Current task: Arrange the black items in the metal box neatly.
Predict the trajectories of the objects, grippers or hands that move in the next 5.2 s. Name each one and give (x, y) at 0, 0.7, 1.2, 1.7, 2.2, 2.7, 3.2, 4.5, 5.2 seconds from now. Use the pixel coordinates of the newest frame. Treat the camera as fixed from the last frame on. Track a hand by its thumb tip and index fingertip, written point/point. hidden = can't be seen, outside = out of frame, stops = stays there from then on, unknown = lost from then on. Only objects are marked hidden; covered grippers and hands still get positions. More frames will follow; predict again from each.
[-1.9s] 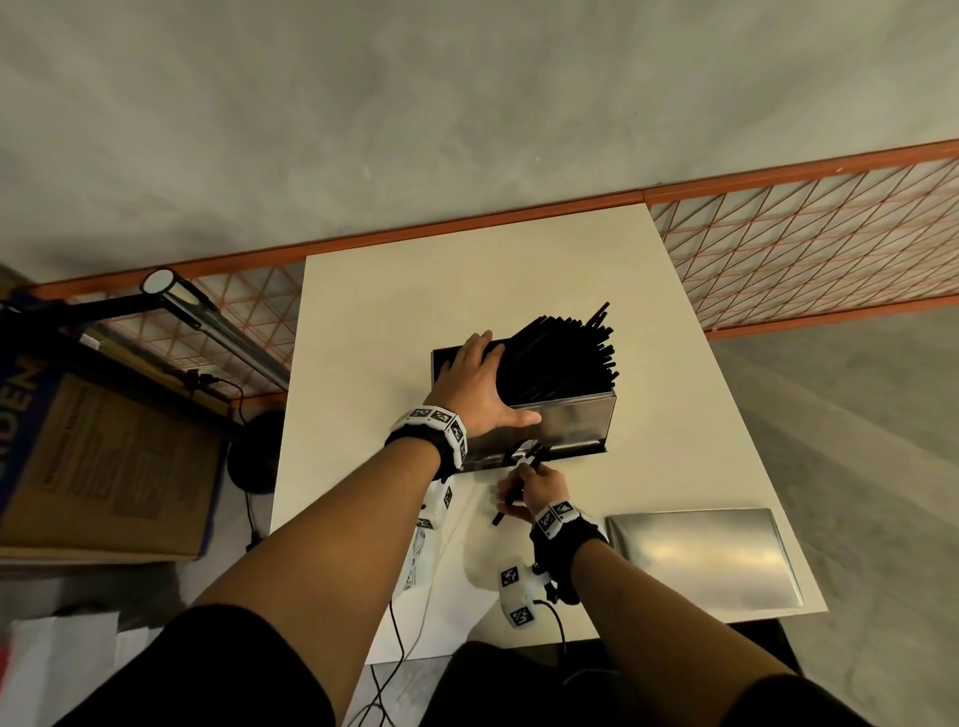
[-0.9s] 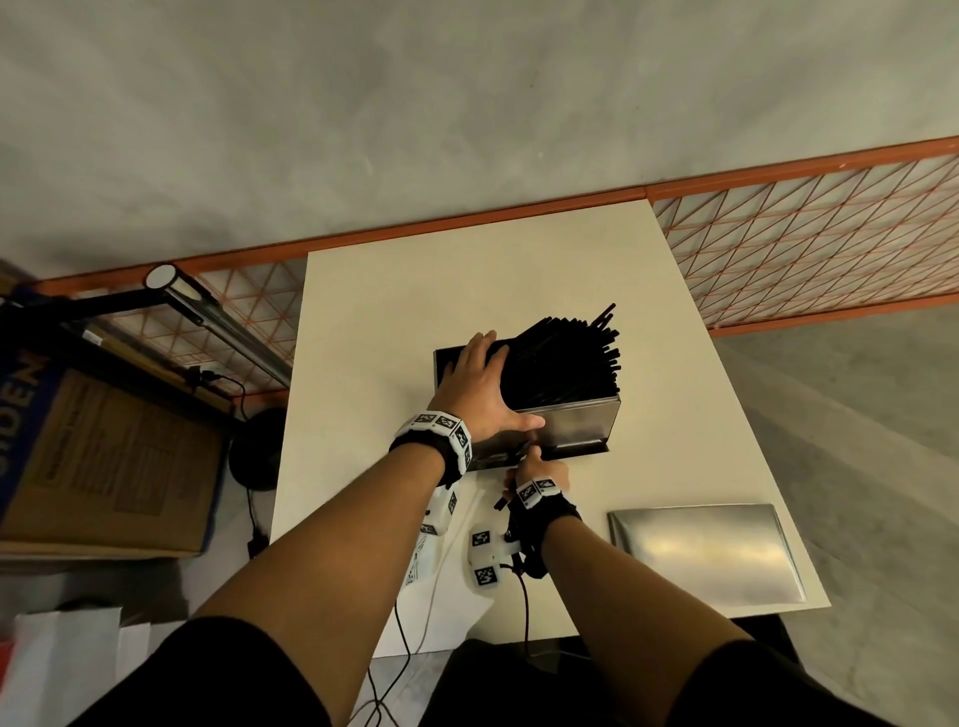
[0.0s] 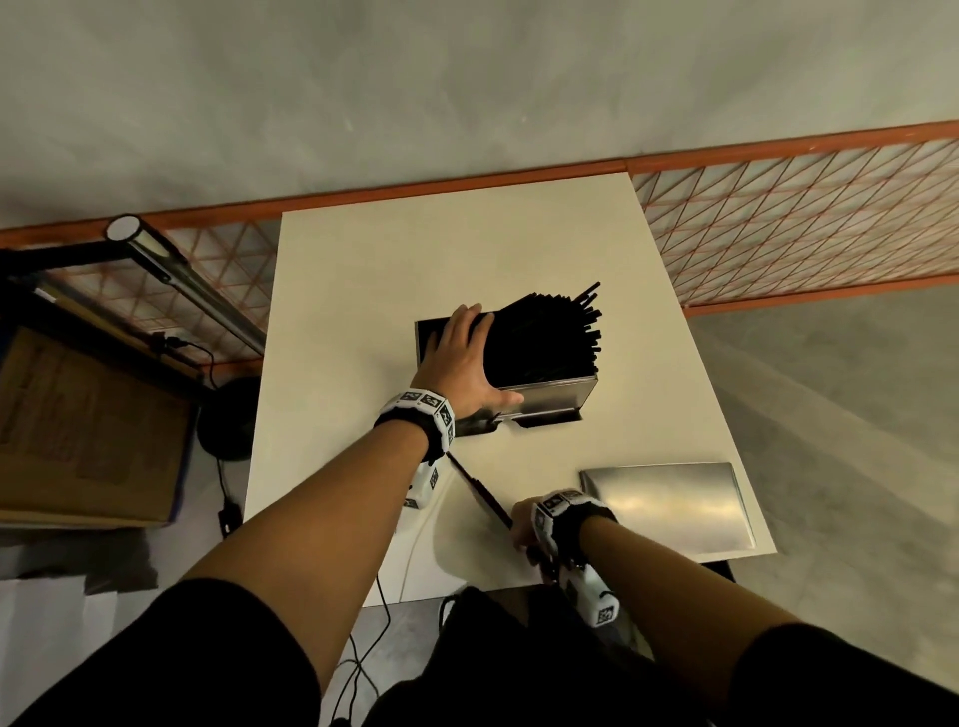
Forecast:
loose black straw: (487, 498) (513, 397) (537, 302) hidden hidden hidden hidden hidden hidden
left hand: (520, 398)/(488, 316) (522, 347)/(524, 342) (509, 338)/(516, 333) (518, 380)/(481, 311) (530, 390)/(490, 309) (531, 388)/(488, 309) (531, 388)/(489, 310) (533, 374)/(517, 302) (515, 371)/(537, 306)
right hand: (515, 550)/(513, 551) (553, 340)/(556, 343) (559, 278)/(570, 275) (588, 279)/(598, 269) (567, 313)/(570, 302) (548, 305)/(550, 298) (540, 302)/(533, 317) (556, 301)/(544, 322) (568, 299)/(556, 296)

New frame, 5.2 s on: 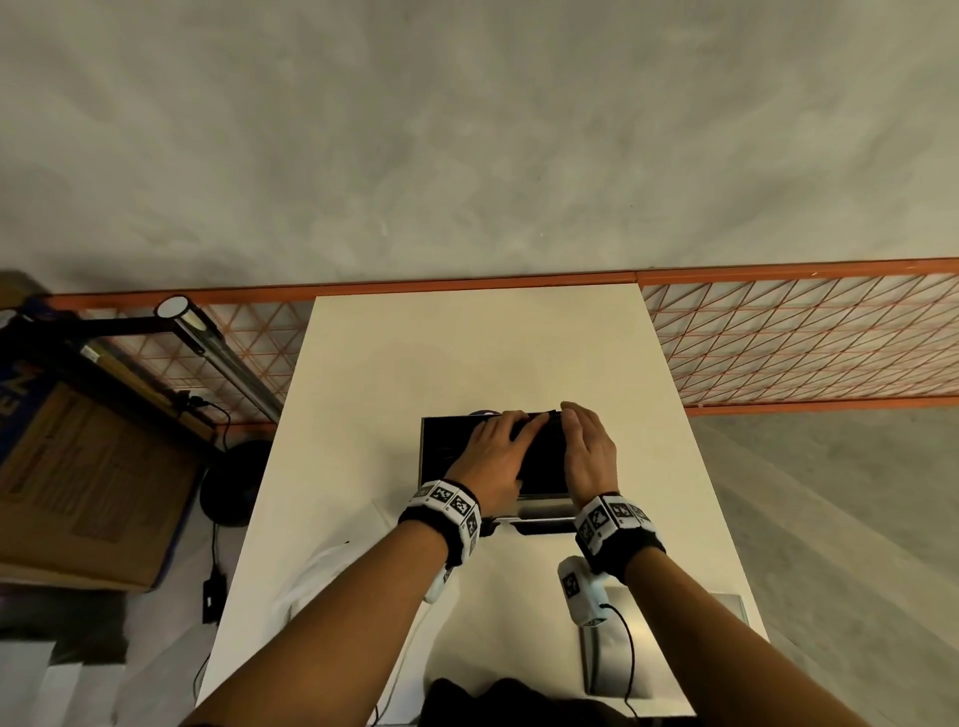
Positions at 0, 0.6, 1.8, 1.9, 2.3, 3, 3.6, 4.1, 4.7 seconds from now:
bundle of black straws: (527, 454) (515, 456) (509, 480) (510, 487) (512, 490) (508, 479) (509, 479) (506, 485) (507, 490)
left hand: (515, 476)/(540, 413) (484, 483)/(510, 415) (516, 534)/(510, 462) (515, 540)/(510, 471) (522, 545)/(511, 467) (524, 530)/(511, 469) (523, 531)/(511, 453) (522, 534)/(505, 478) (522, 541)/(501, 485)
right hand: (570, 413)/(559, 406) (548, 423)/(555, 407) (526, 483)/(529, 466) (524, 494)/(527, 479) (523, 505)/(530, 490) (517, 496)/(526, 487) (516, 494)/(527, 487) (504, 472)/(498, 454) (507, 468)/(504, 450)

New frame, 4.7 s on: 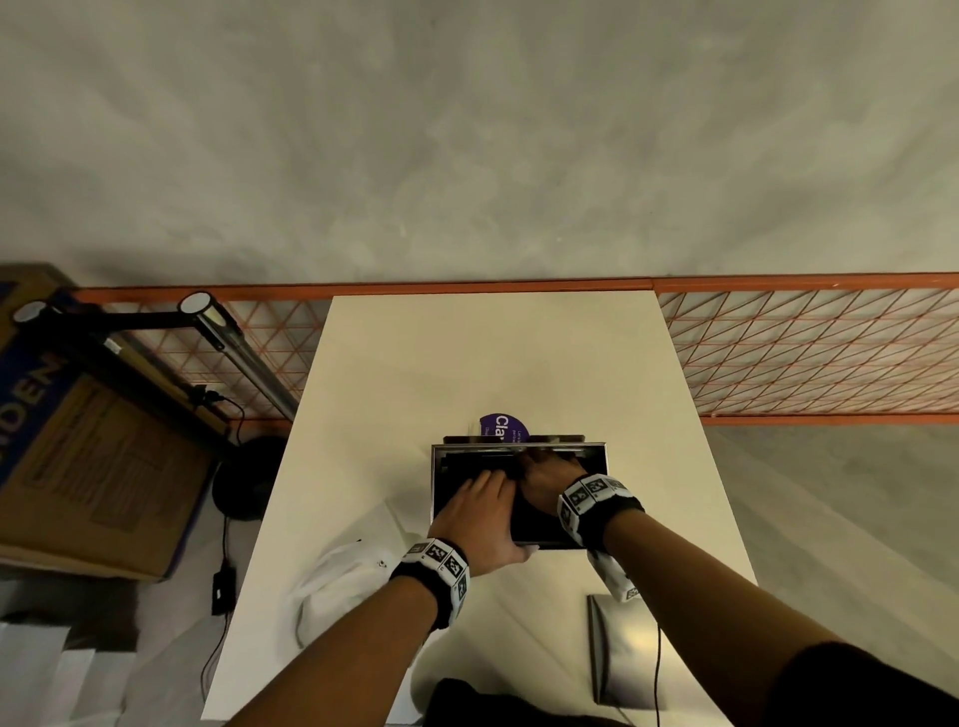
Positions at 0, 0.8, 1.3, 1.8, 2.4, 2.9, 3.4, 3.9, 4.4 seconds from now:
bundle of black straws: (520, 495) (521, 500) (521, 504) (522, 489) (519, 489) (519, 504) (525, 517) stops
left hand: (535, 546)/(515, 489) (535, 548)/(515, 484) (534, 554)/(516, 468) (539, 543)/(523, 470) (533, 530)/(516, 465) (535, 552)/(520, 479) (534, 569)/(521, 490) stops
right hand: (521, 472)/(518, 454) (519, 477)/(516, 462) (514, 494)/(523, 474) (535, 492)/(540, 487) (515, 469)/(522, 468) (514, 492)/(533, 492) (540, 578)/(529, 493) (541, 575)/(531, 497) (540, 567)/(534, 500)

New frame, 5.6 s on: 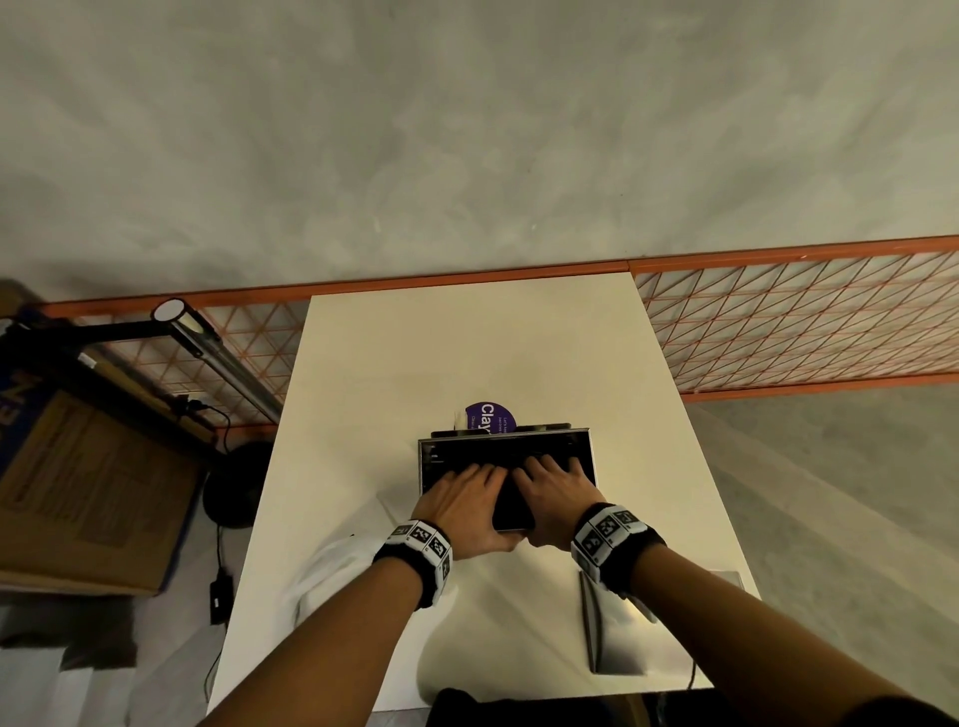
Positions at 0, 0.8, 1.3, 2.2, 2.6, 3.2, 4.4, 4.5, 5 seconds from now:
bundle of black straws: (508, 480) (508, 482) (509, 480) (508, 467) (508, 470) (507, 467) (505, 462) stops
left hand: (525, 533)/(505, 477) (521, 537)/(504, 477) (522, 537)/(505, 483) (524, 526)/(508, 471) (523, 528)/(502, 485) (526, 522)/(505, 474) (527, 518)/(505, 468) (526, 519)/(507, 465) (524, 514)/(508, 456)
right hand: (532, 534)/(519, 478) (533, 543)/(522, 493) (537, 550)/(528, 503) (527, 526)/(518, 476) (528, 539)/(523, 492) (527, 529)/(517, 477) stops

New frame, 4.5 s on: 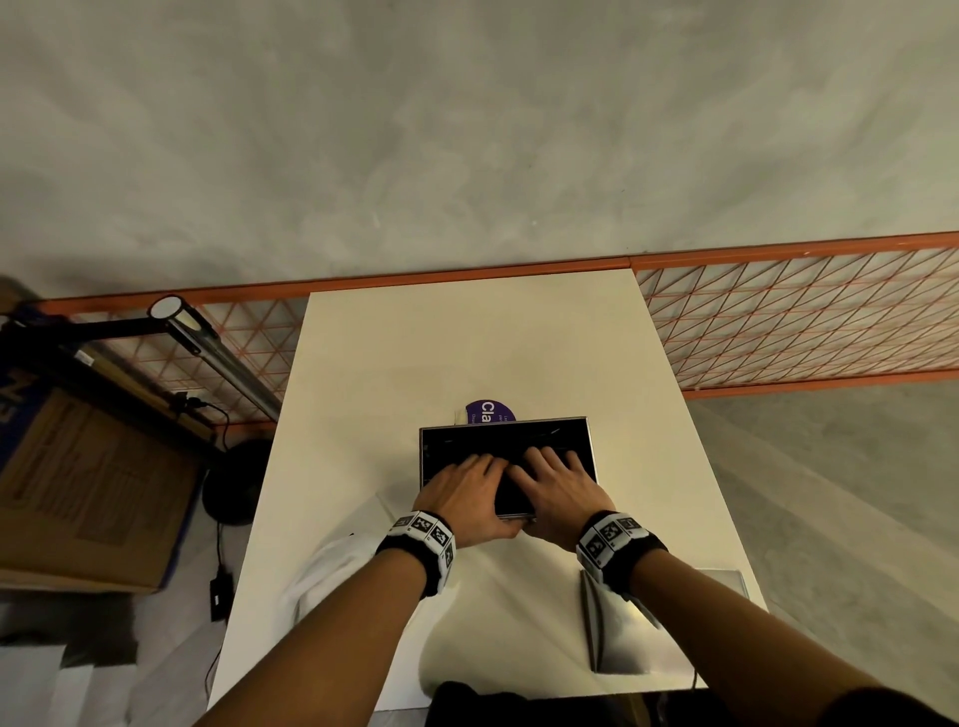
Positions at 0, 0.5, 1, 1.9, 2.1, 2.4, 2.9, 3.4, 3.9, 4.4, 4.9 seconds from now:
left hand: (528, 518)/(508, 464) (525, 513)/(509, 455) (526, 512)/(504, 455) (527, 524)/(512, 462) (512, 522)/(500, 475) (500, 520)/(493, 492) (506, 515)/(510, 502) (485, 499)/(497, 489) (486, 475)/(490, 467) (506, 533)/(499, 511) (494, 522)/(491, 501)
right hand: (527, 531)/(516, 477) (525, 530)/(517, 472) (523, 522)/(505, 461) (525, 526)/(505, 480) (523, 518)/(504, 469) (517, 516)/(502, 472) (513, 514)/(520, 495) (503, 487)/(523, 485) (514, 487)/(524, 470) (513, 528)/(512, 497) (519, 521)/(508, 486)

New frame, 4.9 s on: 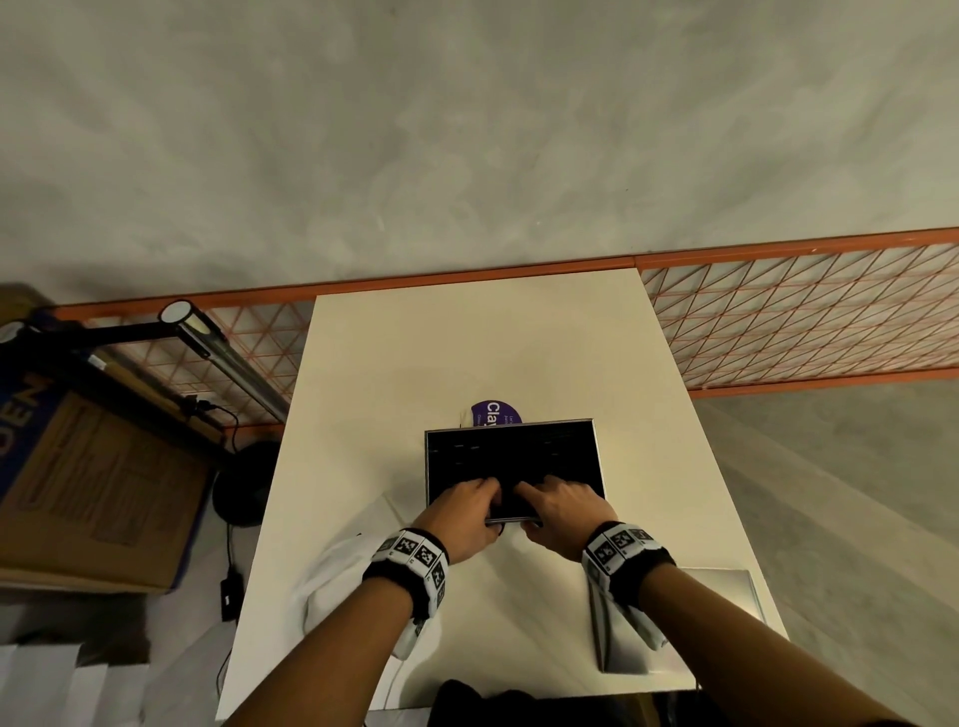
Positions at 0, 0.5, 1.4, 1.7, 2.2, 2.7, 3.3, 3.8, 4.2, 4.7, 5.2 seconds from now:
bundle of black straws: (512, 465) (514, 472) (514, 471) (513, 475) (514, 477) (514, 469) (514, 472) (512, 463) (512, 456) (511, 459) (511, 446)
right hand: (525, 520)/(513, 486) (528, 529)/(511, 497) (529, 543)/(505, 512) (524, 547)/(506, 505) (519, 550)/(502, 509) (524, 531)/(510, 501) (518, 544)/(507, 514) (524, 531)/(504, 498) (527, 521)/(506, 492) (534, 523)/(527, 506) (532, 511)/(529, 491)

